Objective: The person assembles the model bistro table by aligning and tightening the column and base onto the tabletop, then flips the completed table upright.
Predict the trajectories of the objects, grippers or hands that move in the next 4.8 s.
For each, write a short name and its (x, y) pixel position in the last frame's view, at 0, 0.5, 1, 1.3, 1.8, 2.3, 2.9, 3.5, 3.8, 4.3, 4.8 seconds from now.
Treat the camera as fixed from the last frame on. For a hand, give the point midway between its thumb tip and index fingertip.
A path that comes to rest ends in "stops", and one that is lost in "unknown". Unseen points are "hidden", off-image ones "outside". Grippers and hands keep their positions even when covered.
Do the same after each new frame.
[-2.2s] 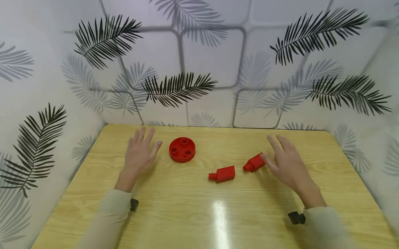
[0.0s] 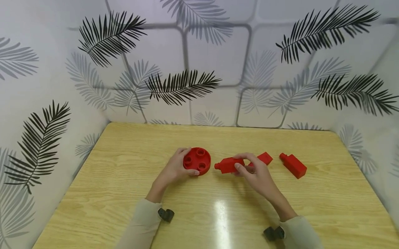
red round tabletop with three sockets: (197, 161) (203, 163) (206, 166) (207, 167) stops
red square leg with threaded tip: (230, 165) (225, 164) (223, 165) (223, 166) (221, 167) (219, 170) (217, 169) (215, 169) (214, 168) (212, 165) (213, 163)
left hand: (197, 157) (200, 160) (203, 162) stops
right hand: (233, 159) (228, 159) (225, 158) (226, 160) (225, 161) (220, 165) (219, 165) (213, 165) (214, 164) (214, 160) (213, 157)

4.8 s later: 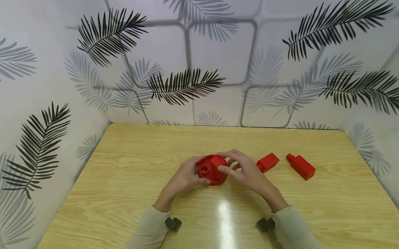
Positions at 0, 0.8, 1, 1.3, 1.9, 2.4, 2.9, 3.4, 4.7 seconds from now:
red square leg with threaded tip: (217, 165) (221, 165) (222, 165) (223, 167) (225, 170) stops
left hand: (208, 165) (208, 166) (208, 165) (208, 165) (208, 165) (208, 166) (208, 165) (208, 165) (226, 167)
right hand: (218, 159) (226, 161) (226, 162) (224, 161) (228, 166) (225, 167) (223, 167) (223, 168) (264, 154)

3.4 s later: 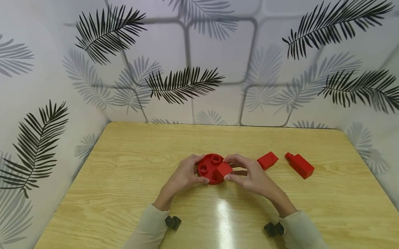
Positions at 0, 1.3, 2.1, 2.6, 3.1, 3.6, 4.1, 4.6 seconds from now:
red round tabletop with three sockets: (212, 169) (212, 166) (218, 165) stops
red square leg with threaded tip: (223, 171) (222, 170) (214, 169) (214, 168) (212, 167) stops
red square leg with threaded tip: (267, 161) (267, 161) (260, 162) (260, 157) (257, 156) (248, 160) (245, 163) (243, 162)
left hand: (208, 164) (225, 166) (215, 164) (217, 165) (216, 164) (213, 162) stops
right hand: (223, 167) (263, 153) (263, 159) (262, 154) (260, 149) (252, 150) (246, 153) (245, 154)

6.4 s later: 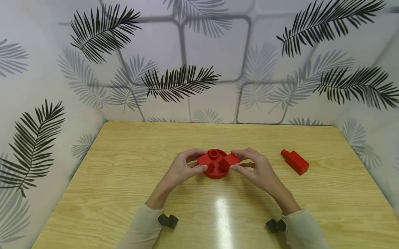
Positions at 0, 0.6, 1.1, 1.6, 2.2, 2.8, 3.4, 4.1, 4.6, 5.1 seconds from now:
red square leg with threaded tip: (229, 162) (226, 163) (224, 162) (223, 162) (221, 159) (225, 158) (228, 160) stops
right hand: (230, 158) (228, 158) (224, 158) (222, 157) (222, 155) (224, 151) (227, 154) (228, 157) stops

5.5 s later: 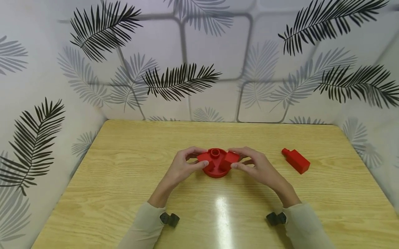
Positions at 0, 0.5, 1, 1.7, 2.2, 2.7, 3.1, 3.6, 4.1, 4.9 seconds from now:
red square leg with threaded tip: (206, 160) (206, 161) (205, 160) (203, 159) (202, 157) (203, 149) (202, 147) (203, 145) (205, 144) (214, 145)
red square leg with threaded tip: (229, 160) (229, 161) (230, 160) (230, 160) (228, 161) (222, 164) (217, 165) (214, 164) (209, 164) (206, 161)
red square leg with threaded tip: (297, 160) (297, 160) (297, 160) (297, 160) (296, 161) (297, 156) (286, 151) (272, 151) (258, 151) (243, 152)
left hand: (208, 155) (207, 152) (226, 153) (233, 154) (230, 157) (223, 160) (220, 161) (220, 161) (215, 161) (207, 156)
right hand: (229, 156) (245, 156) (271, 154) (294, 153) (293, 160) (294, 153) (285, 150) (272, 148) (261, 146) (247, 146)

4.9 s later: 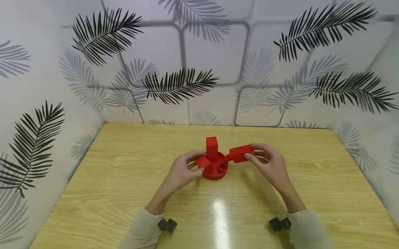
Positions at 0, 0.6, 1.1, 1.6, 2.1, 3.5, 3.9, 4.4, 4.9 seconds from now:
red square leg with threaded tip: (240, 154) (236, 159) (234, 160) (233, 160) (231, 160) (227, 164) (225, 164) stops
right hand: (245, 149) (239, 152) (236, 154) (234, 155) (231, 155) (228, 159) (225, 160) (222, 160) (221, 159)

